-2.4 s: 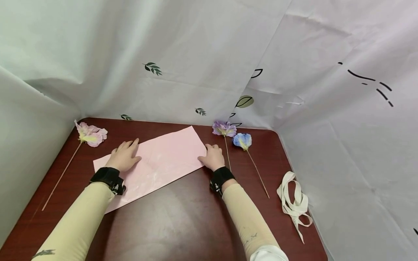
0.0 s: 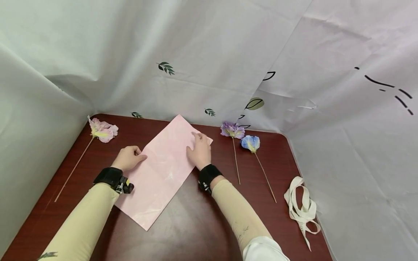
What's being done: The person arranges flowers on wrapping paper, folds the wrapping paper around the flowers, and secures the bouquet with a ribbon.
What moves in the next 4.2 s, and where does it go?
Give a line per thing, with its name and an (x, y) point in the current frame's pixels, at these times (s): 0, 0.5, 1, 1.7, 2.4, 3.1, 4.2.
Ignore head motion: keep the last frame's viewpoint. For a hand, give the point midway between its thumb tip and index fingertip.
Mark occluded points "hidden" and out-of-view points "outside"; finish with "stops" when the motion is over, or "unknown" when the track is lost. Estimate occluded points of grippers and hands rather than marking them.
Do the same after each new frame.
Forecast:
pink and blue wrapping paper: (164, 166) (171, 167) (170, 168) (174, 173) (171, 172) (166, 163) (172, 173)
left hand: (141, 158) (149, 158) (151, 158) (151, 157) (152, 152) (142, 154) (140, 142)
right hand: (189, 140) (155, 155) (154, 156) (156, 157) (156, 157) (184, 174) (235, 160)

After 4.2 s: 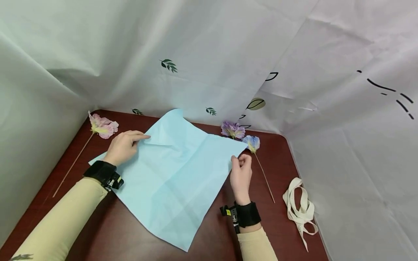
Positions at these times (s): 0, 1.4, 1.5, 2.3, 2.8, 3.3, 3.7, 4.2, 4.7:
pink and blue wrapping paper: (173, 171) (168, 165) (170, 164) (171, 157) (175, 156) (180, 156) stops
left hand: (141, 139) (161, 152) (164, 163) (164, 161) (165, 160) (167, 165) stops
right hand: (236, 160) (193, 166) unknown

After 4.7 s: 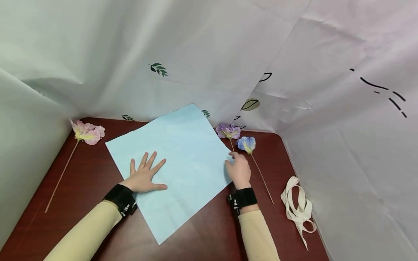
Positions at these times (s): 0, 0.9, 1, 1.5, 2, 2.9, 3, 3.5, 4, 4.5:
purple flower: (230, 138) (229, 133) (230, 128) (191, 124) (184, 127) (183, 134) stops
right hand: (228, 158) (223, 162) (217, 160) (188, 156) (182, 150) (180, 155) (180, 155) (184, 156) (207, 164) (261, 165)

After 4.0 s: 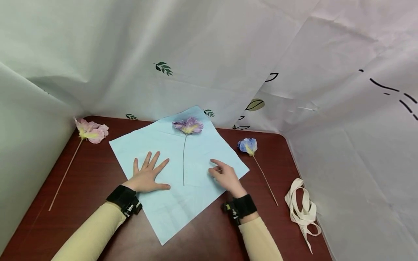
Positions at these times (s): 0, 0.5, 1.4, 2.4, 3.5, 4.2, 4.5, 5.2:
blue flower: (252, 154) (252, 154) (252, 154) (252, 154) (252, 155) (248, 144) (227, 141) (196, 132)
right hand: (211, 165) (266, 167) (266, 173) (264, 176) (264, 176) (247, 169) (223, 166) (192, 155)

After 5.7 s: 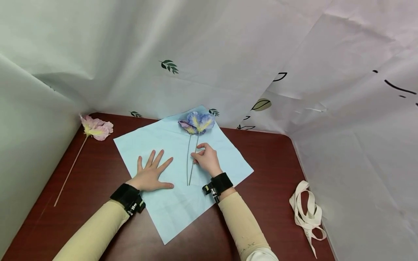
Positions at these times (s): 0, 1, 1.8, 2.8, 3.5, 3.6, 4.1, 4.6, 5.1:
right hand: (194, 151) (192, 155) (194, 155) (216, 160) (217, 169) stops

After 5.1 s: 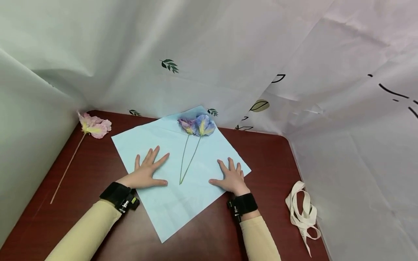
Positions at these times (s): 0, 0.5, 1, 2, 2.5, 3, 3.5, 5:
pink flower: (87, 132) (87, 132) (87, 132) (88, 132) (87, 132) (94, 134) (113, 121) (192, 125)
left hand: (166, 169) (118, 152) (68, 159) (65, 176) (65, 177) (71, 171) (107, 161) (186, 161)

